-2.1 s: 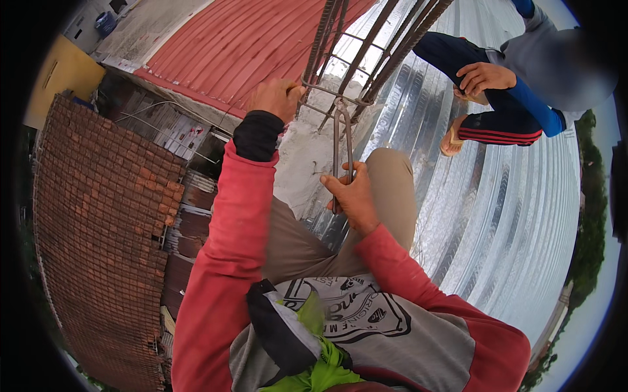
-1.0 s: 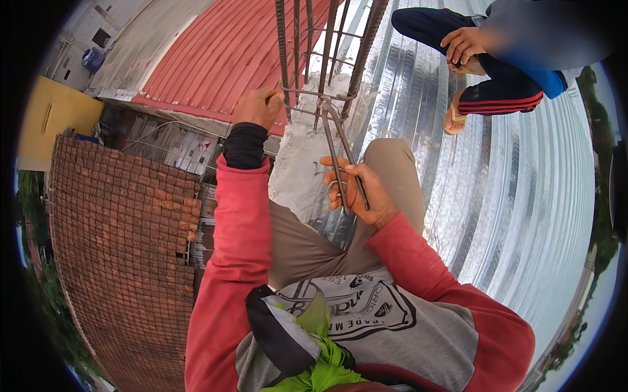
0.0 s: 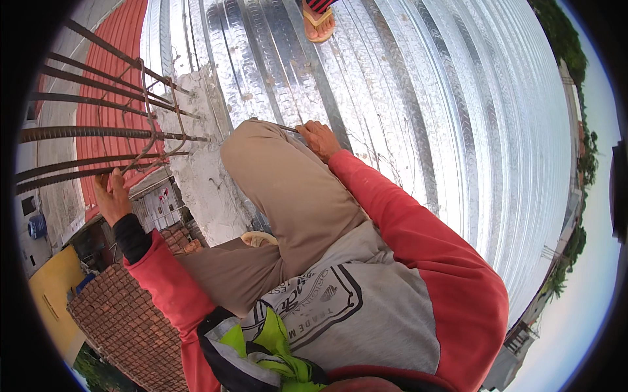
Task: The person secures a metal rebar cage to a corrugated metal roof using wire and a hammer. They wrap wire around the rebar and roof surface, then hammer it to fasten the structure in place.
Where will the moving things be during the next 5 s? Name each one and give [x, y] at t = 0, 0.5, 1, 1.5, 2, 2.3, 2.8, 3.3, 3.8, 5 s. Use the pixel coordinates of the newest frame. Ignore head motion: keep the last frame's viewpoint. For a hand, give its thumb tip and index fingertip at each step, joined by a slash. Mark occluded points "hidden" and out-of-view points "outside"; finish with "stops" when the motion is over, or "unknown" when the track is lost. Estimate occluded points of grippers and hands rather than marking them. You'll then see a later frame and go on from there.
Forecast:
thin tie wire strand: hidden [405, 166] [433, 127] [384, 160] [404, 165] [416, 160] [523, 164] [564, 166] [510, 114] [410, 188]
left hand: [114, 169]/[102, 168] [114, 168]/[104, 167] [113, 174]/[105, 170] [115, 169]/[105, 169] [114, 189]/[102, 187] [111, 193]/[101, 187] [111, 185]/[102, 178] [118, 176]/[109, 168] [118, 179]/[111, 170] [113, 176]/[107, 171]
right hand: [302, 143]/[302, 128] [400, 150]/[401, 149] [427, 132]/[427, 129] [377, 168]/[385, 170] [404, 172]/[402, 172] [419, 164]/[424, 162] [538, 159]/[536, 153] [578, 176]/[576, 171] [516, 144]/[515, 135] [421, 180]/[411, 182]

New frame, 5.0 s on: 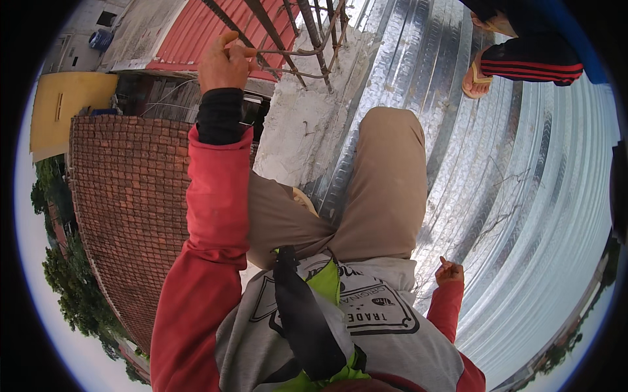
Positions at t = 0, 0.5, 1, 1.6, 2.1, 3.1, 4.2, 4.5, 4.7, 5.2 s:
thin tie wire strand: [438, 259] [433, 294] [449, 256] [301, 107] [263, 69] [266, 39] [264, 48] [267, 46] [268, 46] [258, 53]
left hand: [242, 43]/[236, 35] [249, 56]/[247, 28] [267, 49]/[268, 33] [271, 46]/[260, 21] [241, 49]/[232, 28] [263, 42]/[265, 24] [273, 55]/[272, 51] [274, 57]/[271, 53] [282, 51]/[282, 48] [257, 48]/[257, 52]
right hand: [451, 260]/[442, 255] [444, 293]/[440, 293] [456, 266]/[448, 265] [308, 112]/[308, 110] [281, 92]/[283, 94] [265, 40]/[276, 35] [264, 50]/[267, 38] [267, 52]/[274, 41] [268, 53]/[272, 44] [259, 67]/[257, 53]

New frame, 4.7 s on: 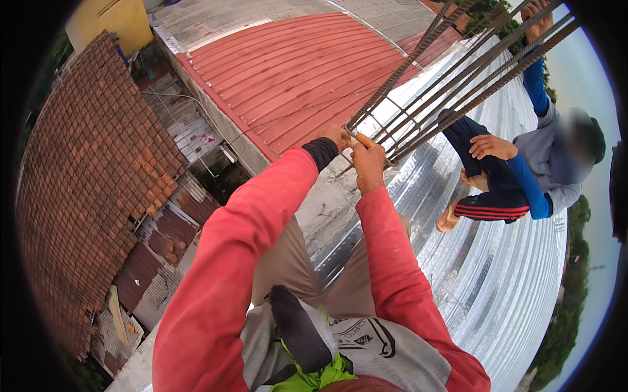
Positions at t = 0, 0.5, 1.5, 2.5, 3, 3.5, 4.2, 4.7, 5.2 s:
long-handled steel pincers: hidden hidden hidden [397, 243] [336, 188] [329, 171] [353, 179] [342, 178] [341, 179]
thin tie wire strand: [348, 135] [343, 136] [339, 145] [336, 144] [340, 144] [344, 134] [342, 139] [346, 134] [350, 134]
left hand: [351, 145]/[349, 142] [340, 131]/[337, 133] [346, 132]/[340, 137] [338, 141]/[329, 145] [339, 138]/[334, 140] [339, 138]/[337, 137] [336, 142]/[323, 161] [353, 177]/[353, 187] [355, 177]/[344, 190]
right hand: [355, 143]/[355, 137] [343, 147]/[347, 137] [337, 186]/[339, 175] [391, 256]/[392, 255] [332, 205]/[329, 188] [314, 178]/[313, 160] [353, 177]/[340, 193] [333, 198]/[339, 199] [339, 200]/[322, 196]

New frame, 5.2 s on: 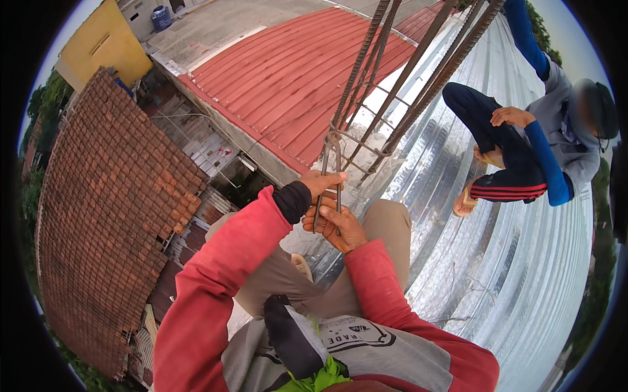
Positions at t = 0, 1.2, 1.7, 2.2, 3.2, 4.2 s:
long-handled steel pincers: [331, 178] [351, 175] [342, 177] [335, 176] [328, 177] [330, 173]
left hand: [346, 175]/[340, 188] [366, 167]/[370, 178] [343, 101]/[330, 103] outside outside outside
right hand: [329, 202]/[313, 199] [356, 200]/[352, 203] [347, 209]/[354, 207] [331, 204]/[334, 206] [336, 194]/[312, 194] [329, 196]/[323, 198]

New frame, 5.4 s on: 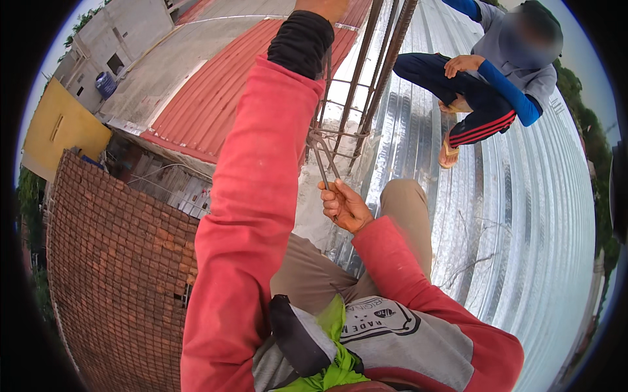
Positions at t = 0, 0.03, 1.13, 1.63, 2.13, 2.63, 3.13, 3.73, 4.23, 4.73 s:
right hand: [329, 190]/[325, 195] [331, 187]/[324, 193] [328, 182]/[314, 190] [330, 189]/[343, 181] [324, 181]/[311, 187] [327, 185]/[344, 177] [335, 178]/[315, 185] [320, 187]/[323, 186] [339, 180]/[322, 183] [326, 189]/[319, 184]

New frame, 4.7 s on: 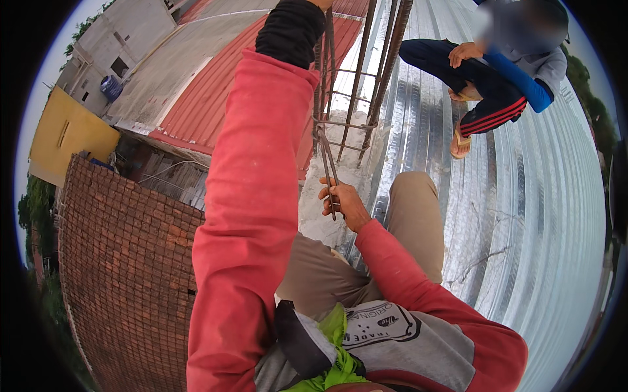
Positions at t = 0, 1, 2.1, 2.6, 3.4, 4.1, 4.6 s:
long-handled steel pincers: [329, 169] [384, 185] [405, 197] [433, 196] [458, 193] [444, 185] [447, 168]
thin tie wire strand: [319, 125] [354, 116] hidden hidden hidden hidden hidden
short wire offcut: hidden hidden [371, 155] [356, 157] hidden hidden [383, 190]
left hand: outside [319, 73]/[312, 72] [365, 162]/[362, 158] [353, 149]/[361, 140] [334, 204]/[330, 197] [379, 215]/[377, 209] [378, 197]/[375, 193]
right hand: [330, 189]/[322, 183] [388, 203]/[371, 206] [429, 238]/[403, 217] [433, 212]/[414, 202] [459, 192]/[450, 186] [445, 181]/[434, 176] [446, 163]/[434, 167]

